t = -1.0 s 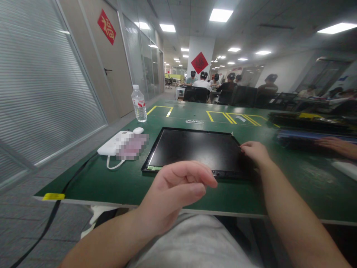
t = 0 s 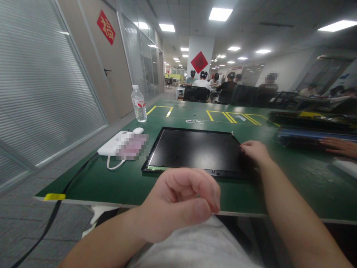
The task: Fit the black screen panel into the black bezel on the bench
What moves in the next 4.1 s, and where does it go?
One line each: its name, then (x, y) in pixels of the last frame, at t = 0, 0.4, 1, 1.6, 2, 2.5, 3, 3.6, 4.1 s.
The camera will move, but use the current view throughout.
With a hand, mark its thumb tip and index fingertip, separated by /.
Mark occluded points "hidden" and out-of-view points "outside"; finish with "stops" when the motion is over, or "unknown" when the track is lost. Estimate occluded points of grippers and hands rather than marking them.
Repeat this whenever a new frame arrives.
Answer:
black screen panel: (196, 148) (196, 148) (196, 148) (196, 148) (196, 148) (196, 148) (205, 141) (206, 141) (211, 137)
left hand: (218, 207)/(205, 215) (218, 196)/(215, 212) (238, 250)/(211, 215) (203, 181)/(185, 185) (157, 122)/(157, 130) (157, 144)/(161, 138) (159, 142)/(160, 131) (164, 138)/(162, 134) (166, 139)/(166, 133)
right hand: (243, 149)/(240, 148) (243, 149)/(240, 148) (243, 149)/(240, 148) (243, 148)/(240, 148) (244, 148)/(241, 148) (244, 156)/(241, 155) (245, 155)/(241, 153) (243, 155)/(241, 152) (242, 153)/(240, 152)

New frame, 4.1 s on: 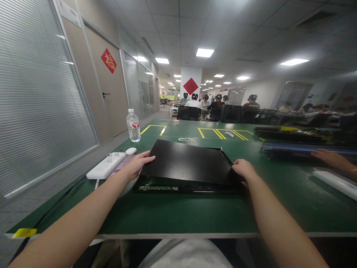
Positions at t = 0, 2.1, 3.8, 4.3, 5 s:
black screen panel: (189, 159) hidden hidden (242, 147) (200, 146)
left hand: (158, 158)/(158, 153) (156, 161)/(155, 158) (155, 169)/(156, 167) (152, 152)/(151, 158) (145, 144)/(151, 147)

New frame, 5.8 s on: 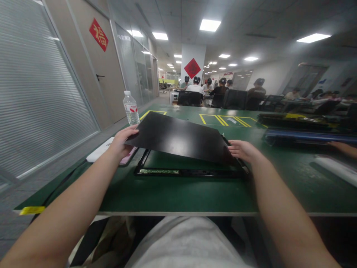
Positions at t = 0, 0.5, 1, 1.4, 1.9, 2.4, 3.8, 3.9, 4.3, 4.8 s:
black screen panel: (182, 137) (185, 139) (188, 142) (189, 143) (189, 144) (189, 145) (190, 145) (190, 145) (190, 147) (191, 150)
left hand: (139, 133)/(143, 126) (146, 136)/(147, 131) (151, 140)/(151, 135) (153, 141)/(153, 136) (155, 143)/(155, 138) (155, 146)/(155, 141) (155, 146)/(156, 139) (155, 145)/(156, 138) (157, 148)/(156, 144) (155, 152)/(155, 148)
right hand: (230, 144)/(226, 142) (233, 145)/(231, 144) (234, 146)/(232, 146) stops

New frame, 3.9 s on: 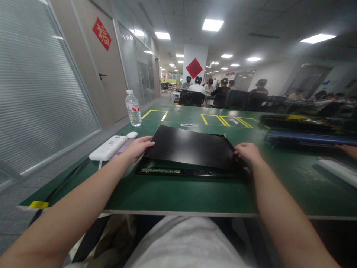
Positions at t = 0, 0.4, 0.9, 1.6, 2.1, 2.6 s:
left hand: (156, 145)/(157, 138) (158, 148)/(157, 143) (157, 151)/(156, 147) (156, 153)/(156, 149) (155, 153)/(155, 149) (160, 156)/(159, 145)

